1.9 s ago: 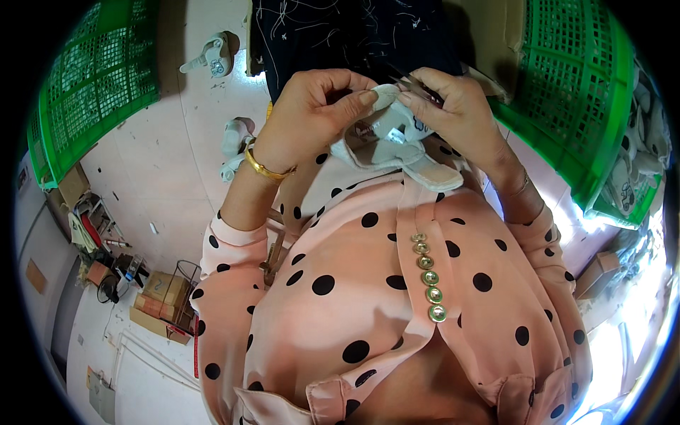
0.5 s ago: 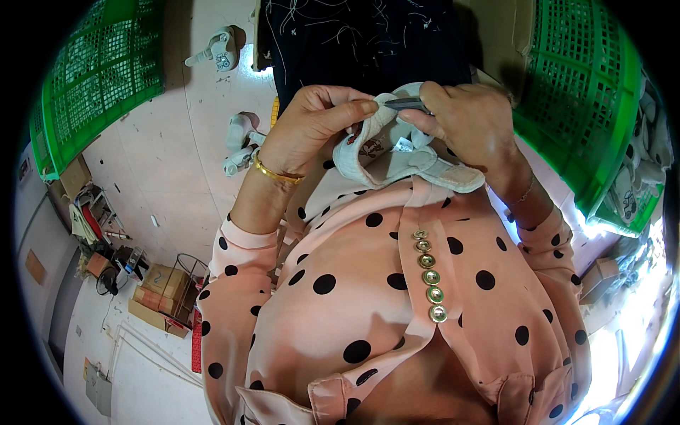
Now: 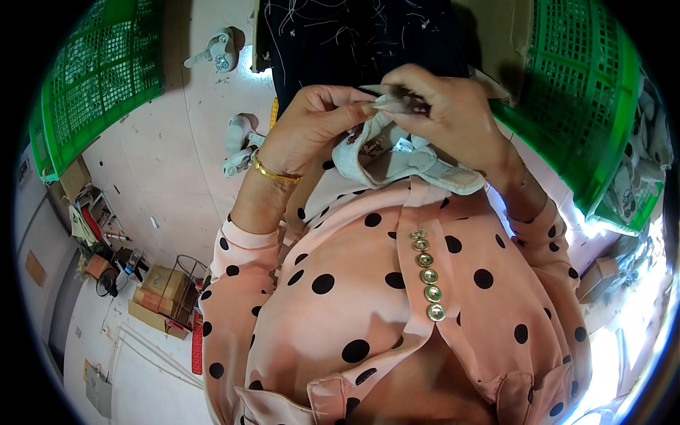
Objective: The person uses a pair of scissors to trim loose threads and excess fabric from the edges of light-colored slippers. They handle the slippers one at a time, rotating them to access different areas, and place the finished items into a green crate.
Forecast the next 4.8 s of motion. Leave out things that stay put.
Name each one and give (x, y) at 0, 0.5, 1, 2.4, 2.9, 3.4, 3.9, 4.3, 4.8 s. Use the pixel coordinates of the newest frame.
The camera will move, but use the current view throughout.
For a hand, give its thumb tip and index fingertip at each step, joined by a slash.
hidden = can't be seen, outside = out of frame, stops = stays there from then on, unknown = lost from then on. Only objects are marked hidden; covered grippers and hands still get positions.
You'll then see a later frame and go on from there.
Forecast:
light-colored child's slipper: (393, 147) (392, 142) (392, 142) (395, 147) (397, 161) (400, 152) stops
small metal scissors: (397, 99) (416, 96) (415, 96) (415, 100) (397, 107) (415, 102) (413, 103) (413, 105) (411, 93)
right hand: (392, 112)/(396, 89) (403, 112)/(435, 96) (402, 113)/(439, 102) (401, 117)/(436, 104) (391, 116)/(422, 98) (409, 118)/(447, 104) (409, 115)/(445, 103) (411, 116)/(443, 104) (400, 111)/(404, 90)

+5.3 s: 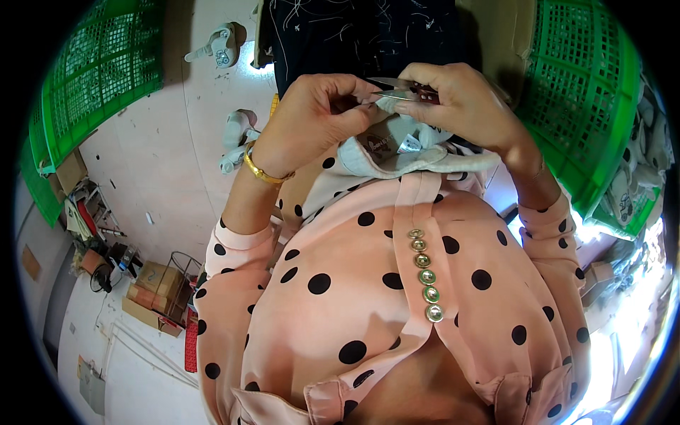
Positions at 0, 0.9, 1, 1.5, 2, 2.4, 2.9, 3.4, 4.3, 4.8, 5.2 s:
light-colored child's slipper: (397, 142) (382, 67) (373, 71) (413, 117) (409, 115) (410, 110) (412, 105) (414, 108) (415, 115) (418, 111) (426, 84)
small metal scissors: (404, 90) (460, 74) (443, 68) (453, 63) (452, 65) (475, 84) (453, 64) (450, 64) (444, 66) (480, 80) (471, 79)
left hand: (374, 113)/(384, 104) (355, 96)/(357, 74) (327, 76)/(341, 69) (409, 89)/(414, 71) (419, 78)/(417, 76) (418, 71)/(416, 65) (418, 72)/(414, 66) (414, 72)/(414, 65) (412, 79)/(414, 72) (382, 34)/(383, 25) (403, 129)/(429, 111)
right hand: (397, 104)/(411, 94) (425, 71)/(439, 73) (418, 70)/(438, 56) (456, 79)/(466, 85) (441, 74)/(454, 79) (473, 93)/(513, 90) (498, 77)/(496, 81) (492, 76)/(492, 81) (476, 83)/(483, 77) (468, 103)/(459, 111) (464, 96)/(471, 96)

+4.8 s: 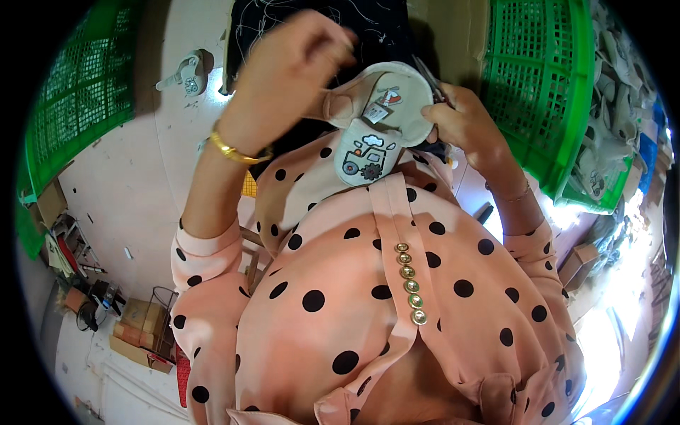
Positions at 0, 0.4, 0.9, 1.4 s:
light-colored child's slipper: (378, 121) (384, 95) (367, 94) (376, 87)
small metal scissors: (433, 85) (426, 85) (402, 99) (406, 95)
left hand: (340, 52)/(342, 43) (366, 139)/(389, 119) (366, 136)/(369, 124) (375, 130)/(380, 122)
right hand: (424, 107)/(418, 117) (421, 102)/(428, 101) (392, 116)/(399, 98) (401, 114)/(402, 94)

